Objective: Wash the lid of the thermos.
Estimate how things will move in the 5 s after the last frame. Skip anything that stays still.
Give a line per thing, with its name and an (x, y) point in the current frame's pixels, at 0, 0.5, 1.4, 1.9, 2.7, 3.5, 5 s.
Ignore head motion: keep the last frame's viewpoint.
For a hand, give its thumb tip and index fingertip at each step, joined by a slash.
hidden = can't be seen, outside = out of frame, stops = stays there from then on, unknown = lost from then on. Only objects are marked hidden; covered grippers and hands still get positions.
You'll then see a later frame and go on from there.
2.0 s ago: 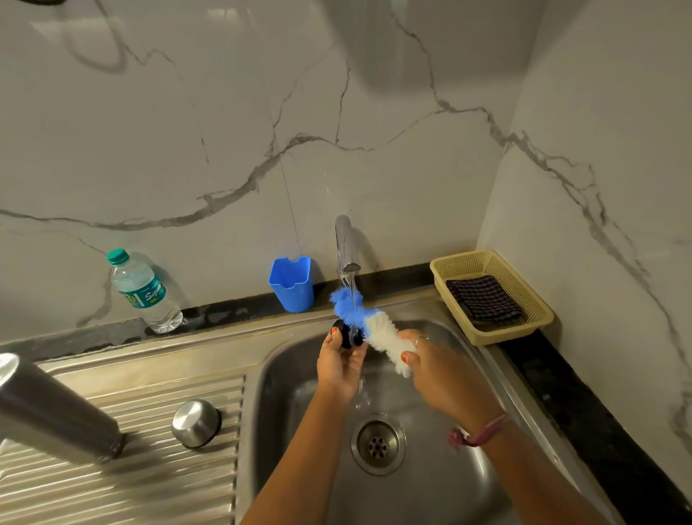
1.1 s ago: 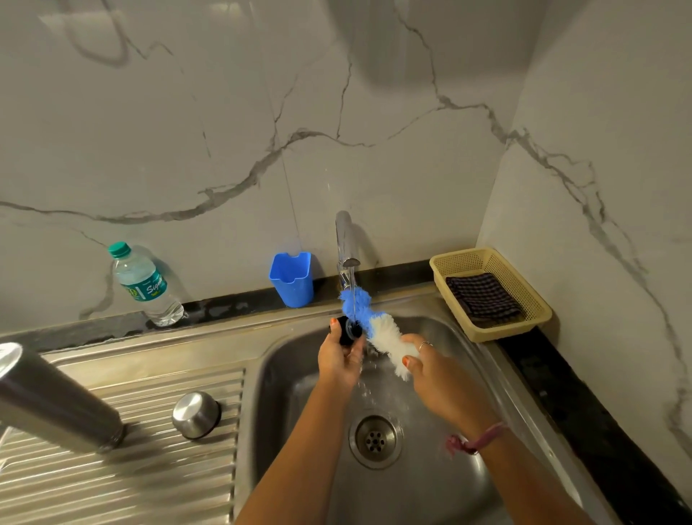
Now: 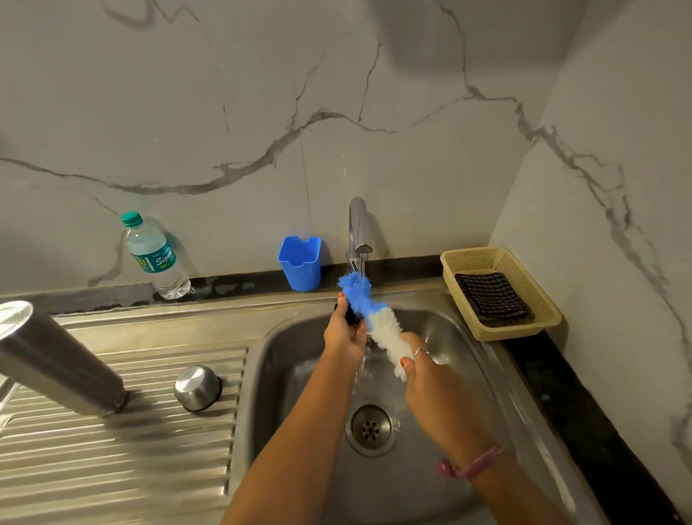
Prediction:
blue and white bottle brush: (383, 327) (401, 327) (417, 328) (420, 335) (355, 385) (317, 412) (325, 419)
black thermos stopper: (349, 312) (359, 314) (366, 297) (372, 310) (315, 390) (205, 435) (164, 449)
left hand: (350, 297)/(358, 303) (360, 306)/(364, 308) (374, 316)/(355, 268) (377, 330)/(355, 268) (327, 412)/(303, 344) (216, 458)/(199, 391) (210, 406)/(203, 359)
right hand: (405, 355)/(404, 324) (421, 349)/(421, 327) (438, 346)/(436, 333) (440, 354)/(439, 338) (371, 412)/(374, 391) (329, 443)/(333, 426) (335, 450)/(343, 431)

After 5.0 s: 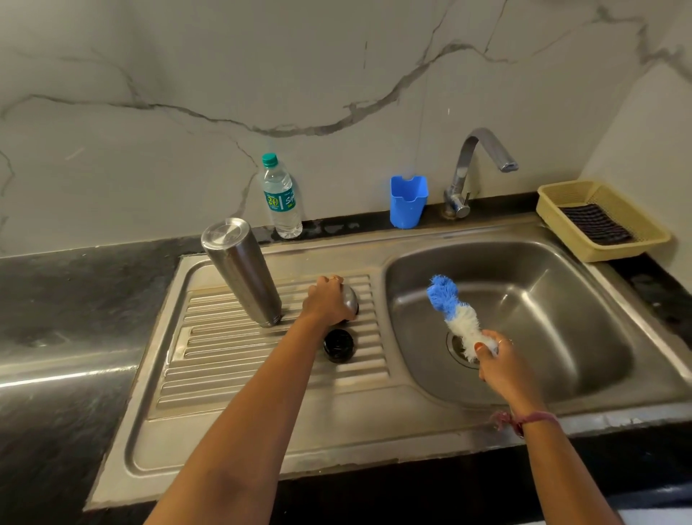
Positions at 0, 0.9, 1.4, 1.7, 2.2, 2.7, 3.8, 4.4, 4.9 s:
blue and white bottle brush: (463, 322) (530, 279) (543, 261) (545, 252) (545, 257) (545, 257) (516, 269) (520, 265) (523, 264)
steel thermos cup lid: (346, 302) (443, 262) (472, 237) (473, 239) (470, 241) (460, 252) (470, 258) (475, 259) (478, 264)
left hand: (357, 316)/(339, 282) (457, 272)/(437, 218) (485, 237)/(470, 191) (482, 242)/(469, 191) (478, 248)/(468, 190) (471, 253)/(454, 204) (471, 248)/(477, 259) (473, 246)/(474, 257) (480, 249)/(479, 264)
right hand: (480, 342)/(479, 331) (552, 304)/(550, 291) (567, 282)/(564, 269) (568, 273)/(565, 264) (567, 277)/(565, 267) (566, 276)/(563, 266) (544, 276)/(534, 287) (546, 269)/(544, 282) (564, 275)/(535, 257)

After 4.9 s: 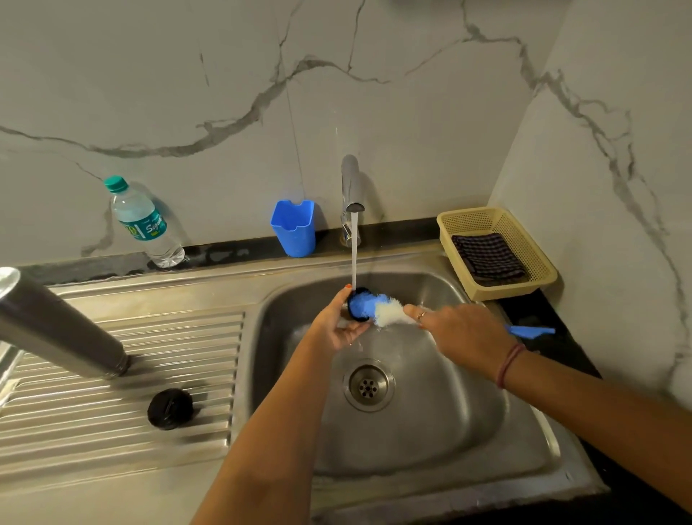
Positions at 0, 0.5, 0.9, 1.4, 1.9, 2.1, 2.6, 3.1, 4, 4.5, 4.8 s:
blue and white bottle brush: (390, 312) (387, 312) (392, 318) (393, 310) (426, 316) (411, 315) (386, 315) (396, 307) (403, 309) (396, 313) (398, 309)
steel thermos cup lid: (357, 304) (356, 302) (358, 305) (350, 304) (338, 307) (348, 309) (354, 315) (356, 308) (351, 300) (351, 305) (358, 305)
left hand: (359, 288)/(362, 303) (357, 289)/(360, 302) (359, 291)/(362, 302) (352, 290)/(355, 303) (337, 293)/(338, 299) (347, 296)/(349, 304) (353, 297)/(357, 312) (348, 302)/(353, 304) (343, 301)/(354, 299) (345, 298)/(356, 297) (345, 284)/(354, 294)
right hand: (430, 325)/(404, 304) (424, 317)/(392, 298) (415, 324)/(409, 320) (440, 308)/(401, 292) (451, 328)/(449, 311) (435, 332)/(433, 312) (412, 339)/(408, 313) (417, 326)/(416, 309) (424, 326)/(424, 312) (418, 330)/(421, 315) (419, 324)/(419, 312)

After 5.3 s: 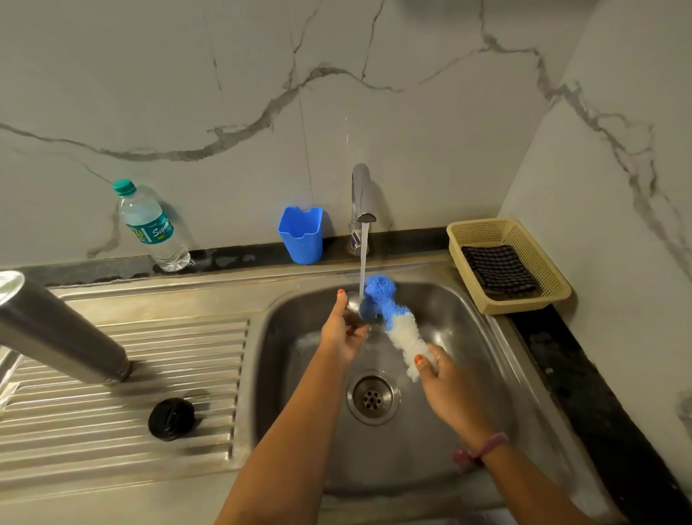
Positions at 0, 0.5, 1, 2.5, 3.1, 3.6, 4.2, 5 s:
blue and white bottle brush: (404, 332) (397, 343) (401, 343) (398, 337) (399, 322) (403, 316) (398, 311) (411, 308)
steel thermos cup lid: (356, 310) (354, 314) (355, 328) (352, 330) (358, 319) (349, 312) (357, 308) (357, 310)
left hand: (350, 295)/(361, 308) (351, 297)/(355, 312) (363, 310)/(360, 324) (361, 355)/(355, 318) (370, 346)/(360, 309) (366, 335)/(351, 301) (375, 334)/(361, 300) (374, 334)/(359, 301)
right hand: (420, 354)/(418, 345) (414, 372)/(417, 355) (419, 365)/(415, 354) (425, 338)/(411, 322) (430, 321)/(423, 316) (425, 315)/(429, 320) (428, 309)/(421, 299) (434, 310)/(429, 295)

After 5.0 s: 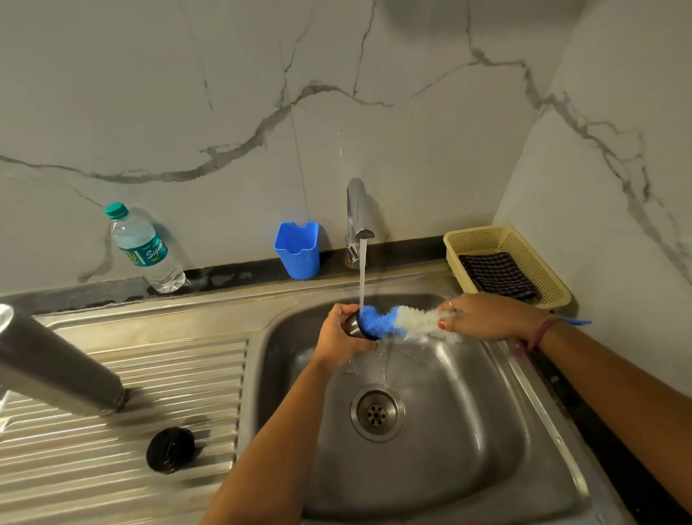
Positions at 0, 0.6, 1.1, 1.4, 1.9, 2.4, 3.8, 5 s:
blue and white bottle brush: (413, 322) (454, 318) (442, 340) (445, 341) (448, 344) (448, 344) (380, 376) (324, 392)
steel thermos cup lid: (358, 325) (347, 321) (359, 323) (360, 309) (362, 295) (366, 295) (313, 394) (235, 376)
left hand: (376, 348)/(359, 315) (353, 347)/(346, 304) (367, 342)/(362, 306) (363, 328)/(342, 255) (367, 310)/(348, 247) (369, 315)/(353, 243) (323, 426)/(300, 368) (244, 405)/(221, 362)
right hand: (436, 323)/(430, 307) (488, 333)/(477, 312) (465, 361)/(465, 344) (463, 362)/(465, 348) (466, 363)/(470, 351) (468, 366)/(471, 351) (398, 431)/(409, 406) (336, 434)/(336, 432)

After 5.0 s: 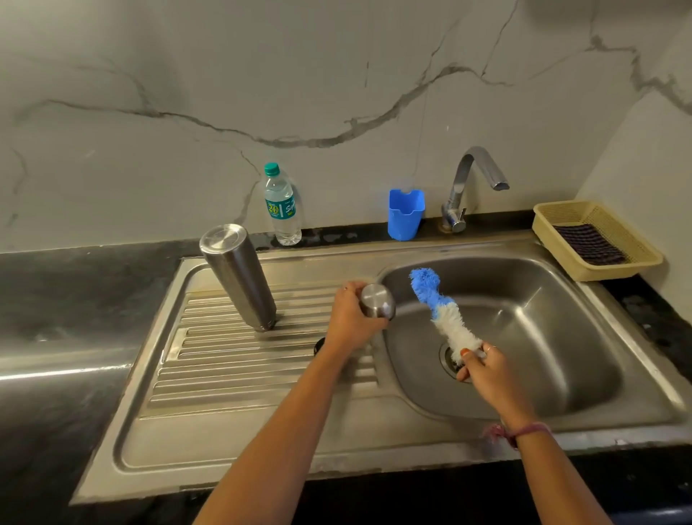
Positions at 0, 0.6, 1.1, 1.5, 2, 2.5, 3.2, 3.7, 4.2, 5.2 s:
blue and white bottle brush: (450, 318) (441, 325) (443, 325) (454, 322) (471, 321) (483, 313) (508, 316) (508, 303) (511, 302) (529, 290)
steel thermos cup lid: (376, 301) (332, 302) stops
left hand: (388, 322)/(367, 289) (342, 320)/(324, 295) (349, 308)/(323, 279) (396, 314)/(386, 296) (471, 330)/(471, 340) (490, 322)/(487, 325) (440, 346)/(436, 339) (439, 345)/(438, 338) (442, 343)/(440, 336) (444, 348)/(443, 341)
right hand: (463, 350)/(460, 350) (458, 371)/(454, 355) (463, 378)/(463, 365) (474, 370)/(465, 357) (496, 373)/(493, 366) (538, 371)/(528, 395) (582, 355)/(578, 366) (578, 348)/(582, 367) (572, 347)/(586, 372) (586, 352)/(597, 377)

